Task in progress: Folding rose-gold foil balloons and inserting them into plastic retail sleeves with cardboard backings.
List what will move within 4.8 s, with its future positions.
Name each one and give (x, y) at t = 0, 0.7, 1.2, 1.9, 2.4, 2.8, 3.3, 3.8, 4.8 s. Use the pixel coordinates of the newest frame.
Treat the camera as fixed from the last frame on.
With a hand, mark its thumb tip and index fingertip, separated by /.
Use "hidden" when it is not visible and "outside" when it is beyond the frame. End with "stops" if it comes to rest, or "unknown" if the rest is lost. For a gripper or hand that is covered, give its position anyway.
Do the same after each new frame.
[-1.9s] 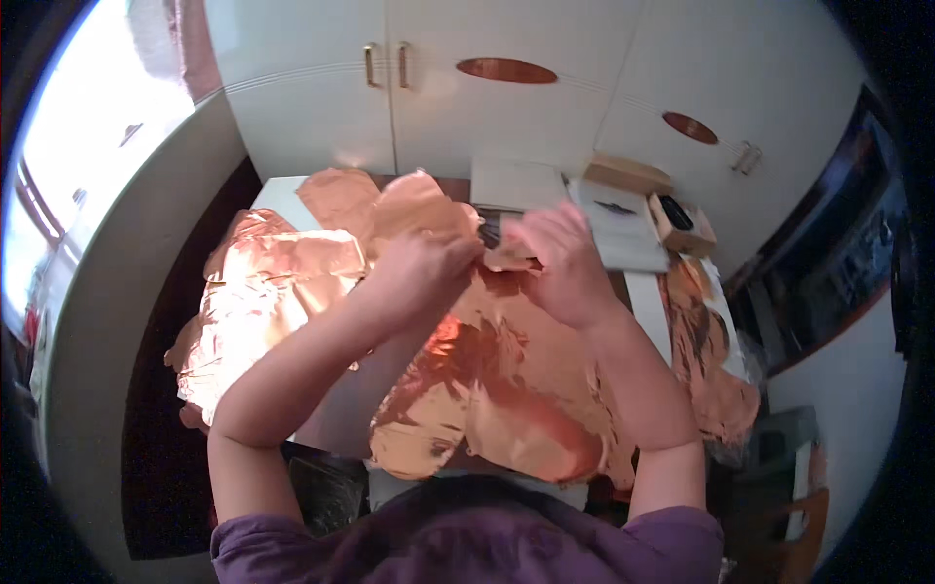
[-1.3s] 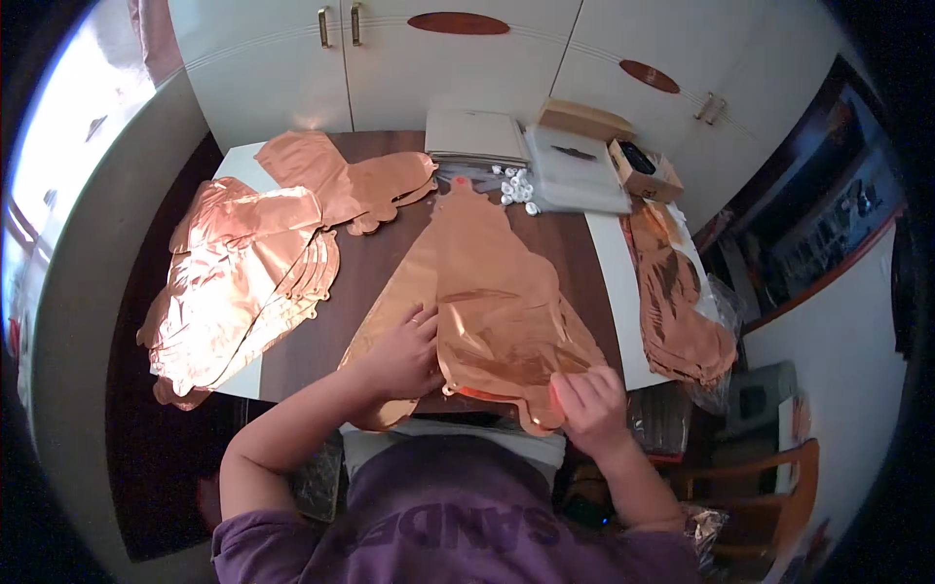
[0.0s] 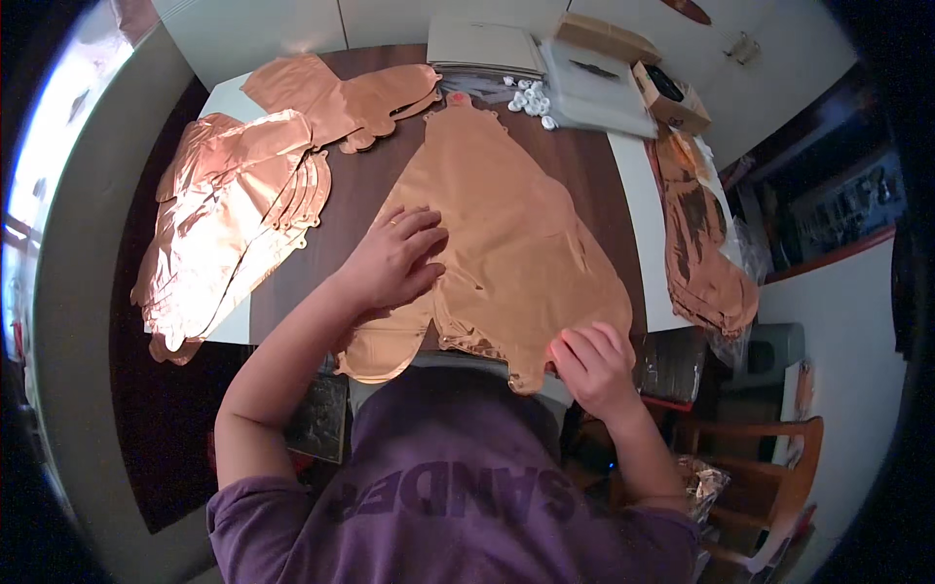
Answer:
rose-gold foil letter L balloon: (497, 255) (502, 261) (506, 253) (508, 256) (505, 254) (495, 229) stops
left hand: (437, 268)/(442, 236) (466, 279)/(473, 244) (485, 300)/(497, 267) (489, 295)/(502, 260) (500, 300)/(519, 268) (494, 295)/(525, 264) (480, 290)/(522, 263) (490, 292)/(524, 266) (499, 300)/(528, 276)
right hand: (559, 358)/(559, 343) (561, 372)/(559, 357) (576, 405)/(583, 403) (565, 352)/(553, 356) (576, 348)/(565, 349) (522, 368)/(524, 359) (536, 316)/(543, 283) (521, 323)/(532, 274) (537, 364)/(534, 341)

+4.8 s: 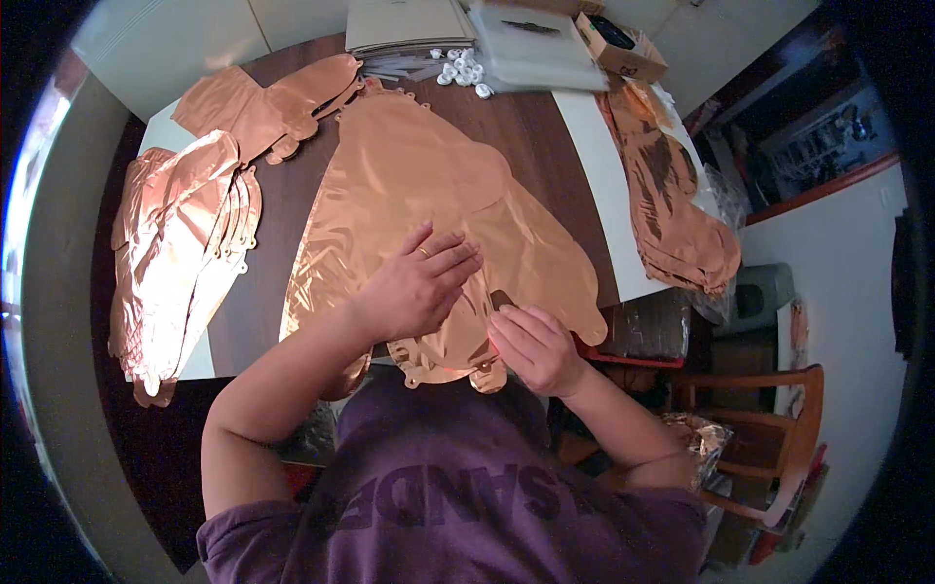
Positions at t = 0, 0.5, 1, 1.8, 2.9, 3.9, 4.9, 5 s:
rose-gold foil letter L balloon: (431, 219) (424, 218) (422, 204) (419, 211) (423, 207) (398, 174) stops
rose-gold foil letter A balloon: (533, 255) (533, 255) (505, 235) (492, 250) (496, 247) (426, 263) stops
left hand: (451, 290)/(478, 259) (455, 291)/(480, 257) (432, 273)/(436, 221) (428, 274)/(425, 225) (439, 281)/(430, 205) (412, 276)/(410, 206) (382, 250)/(380, 189) (387, 232)/(387, 180)
right hand: (502, 351)/(495, 328) (512, 338)/(503, 311) (485, 174)/(507, 155) (452, 204)/(443, 162) (454, 202)/(449, 151) (465, 258)/(465, 240) unknown

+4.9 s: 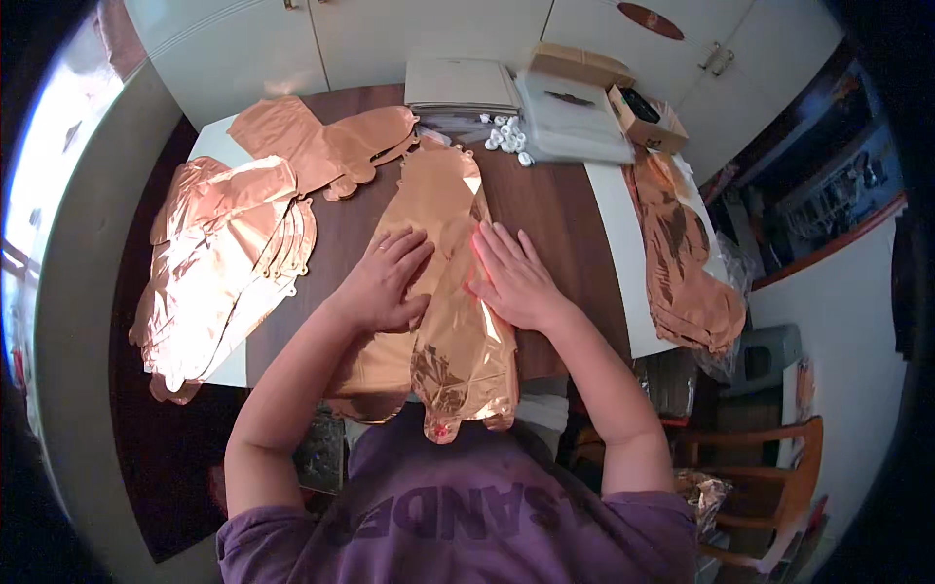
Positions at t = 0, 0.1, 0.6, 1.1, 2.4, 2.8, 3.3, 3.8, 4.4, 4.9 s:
rose-gold foil letter L balloon: (441, 234) (443, 232) (447, 256) (440, 278) (447, 243) (450, 238) stops
left hand: (424, 295)/(428, 240) (430, 280)/(436, 232) (480, 233)/(484, 203) (462, 221)/(457, 185) (450, 343)/(433, 279) (434, 328)/(429, 272) (444, 301)/(432, 241) (447, 271)/(433, 214) (444, 257)/(428, 200) (470, 319)/(437, 253)

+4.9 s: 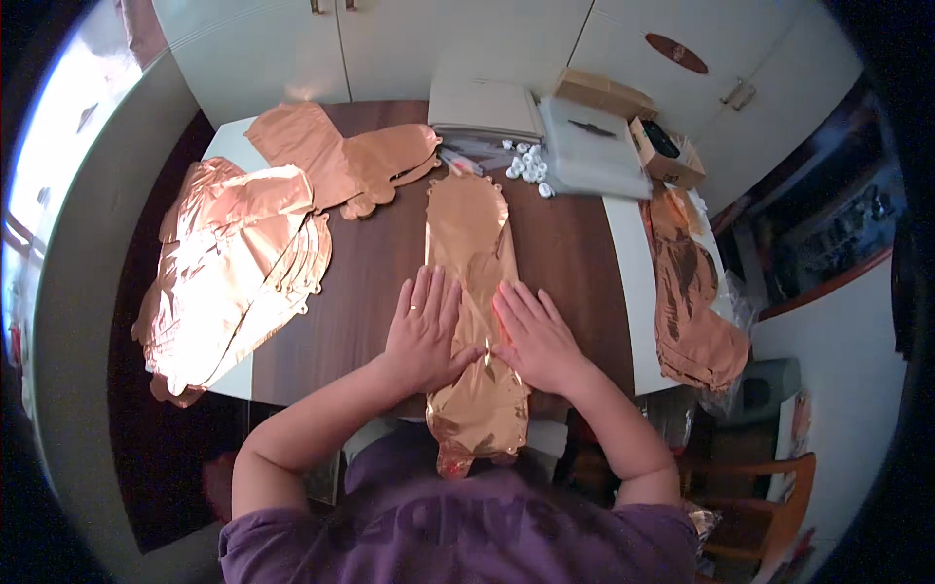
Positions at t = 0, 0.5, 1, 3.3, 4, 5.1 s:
rose-gold foil letter L balloon: (472, 263) (473, 250) (473, 249) (480, 215) (478, 226) (465, 244)
rose-gold foil letter A balloon: (476, 328) (481, 317) (482, 307) (477, 373) (477, 395) (488, 376)
printed FALL cardboard backing: (484, 109) (484, 109) (483, 107) (463, 305) (482, 321) (475, 342)
left hand: (480, 348)/(453, 280) (483, 353)/(475, 288) (487, 360)/(474, 297) (444, 347)/(461, 311) (467, 364)/(496, 333) (444, 397)/(451, 372)
right hand: (494, 348)/(499, 296) (499, 160)/(503, 148) (470, 136)/(472, 132) (524, 412)/(516, 386) (525, 411)/(521, 386) (532, 376)/(551, 348)

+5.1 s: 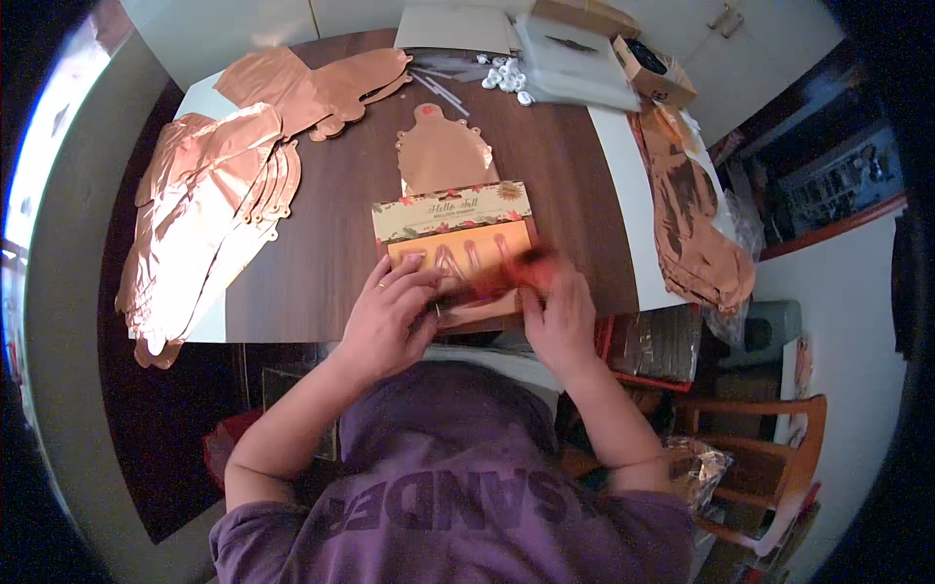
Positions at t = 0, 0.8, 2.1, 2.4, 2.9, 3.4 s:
rose-gold foil letter L balloon: (444, 161) (452, 167) (467, 201) (469, 176) (463, 172) (475, 265)
rose-gold foil letter A balloon: (479, 299) (462, 253) (473, 246) (471, 201) (464, 199) (475, 243)
printed FALL cardboard backing: (456, 248) (457, 257) (530, 107) (473, 278) stops
left hand: (428, 318)/(434, 288) (482, 356)/(499, 291) (465, 368)/(488, 329) (470, 355)/(482, 301) (464, 321)/(477, 269) (458, 322)/(449, 282)
right hand: (525, 291)/(543, 257) (492, 290)/(486, 238) (633, 101)/(623, 90) (531, 233)/(533, 227) (489, 169)/(501, 184) (524, 271)/(516, 261)

